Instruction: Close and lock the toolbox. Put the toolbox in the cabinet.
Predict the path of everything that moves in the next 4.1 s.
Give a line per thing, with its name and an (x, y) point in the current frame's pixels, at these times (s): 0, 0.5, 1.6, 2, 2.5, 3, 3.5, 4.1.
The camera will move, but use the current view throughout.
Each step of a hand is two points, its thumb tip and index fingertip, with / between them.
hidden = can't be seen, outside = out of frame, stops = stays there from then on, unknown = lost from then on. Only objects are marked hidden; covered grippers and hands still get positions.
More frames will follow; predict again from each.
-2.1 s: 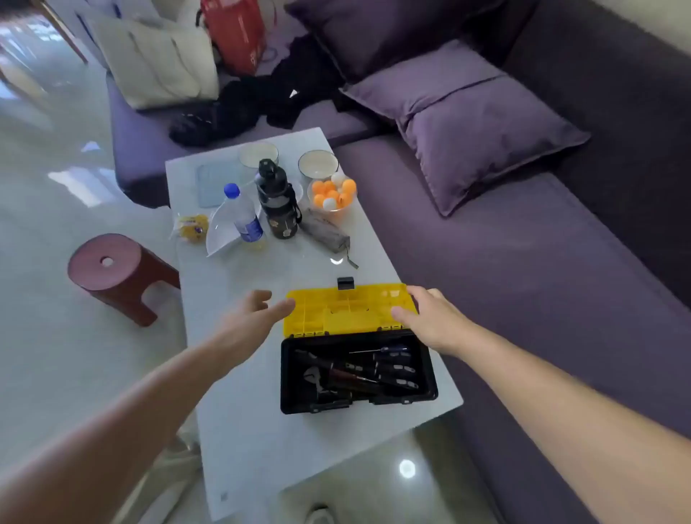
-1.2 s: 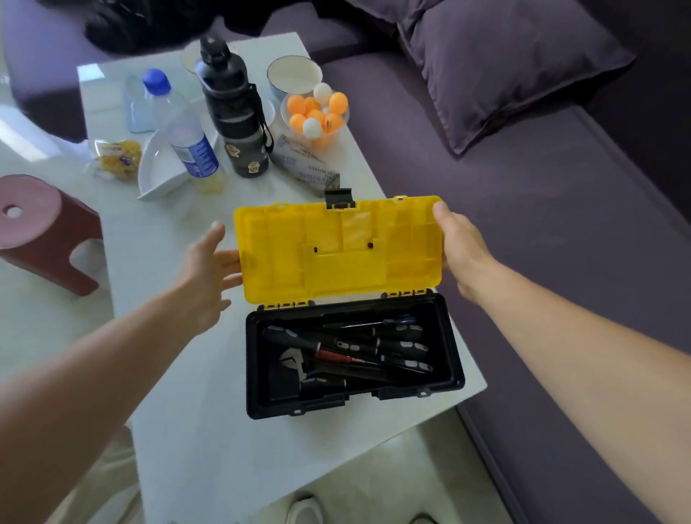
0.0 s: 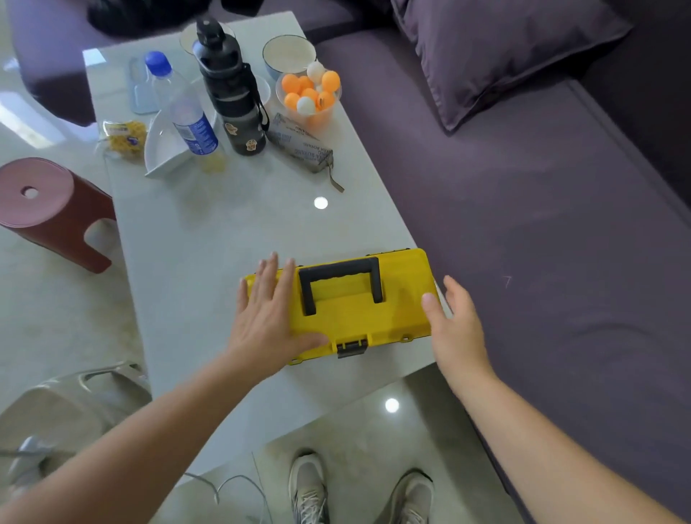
yellow and black toolbox: (343, 305) (346, 302) (347, 306) (375, 336) hidden hidden hidden hidden
left hand: (329, 334)/(290, 253) (346, 337)/(323, 254) (375, 304)/(371, 302) (439, 261)/(417, 302) unknown
right hand: (429, 292)/(448, 274) (367, 322)/(363, 337) (387, 324)/(421, 289) (418, 312)/(459, 274) unknown

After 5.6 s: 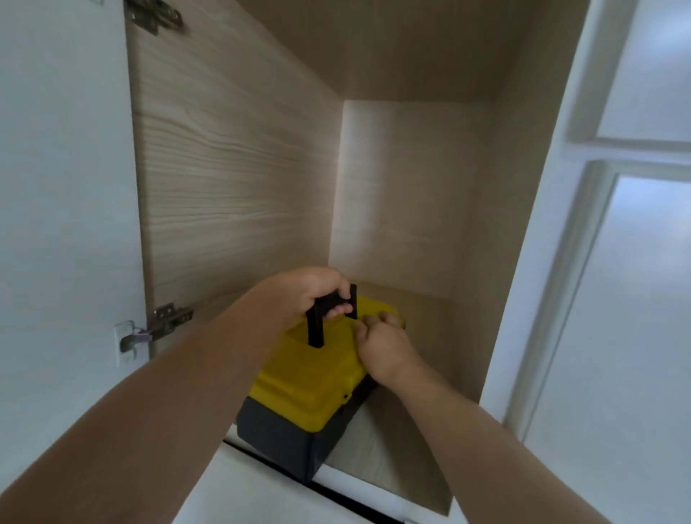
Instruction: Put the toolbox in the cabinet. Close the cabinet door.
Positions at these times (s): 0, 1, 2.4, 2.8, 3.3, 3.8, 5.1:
yellow and black toolbox: (316, 380) (338, 348) hidden hidden hidden hidden hidden
white cabinet door: (65, 227) (65, 227) outside outside outside outside (325, 209)
left hand: (343, 299)/(347, 309) (306, 364)/(311, 312) unknown
right hand: (365, 323)/(362, 332) (327, 357)/(337, 322) unknown

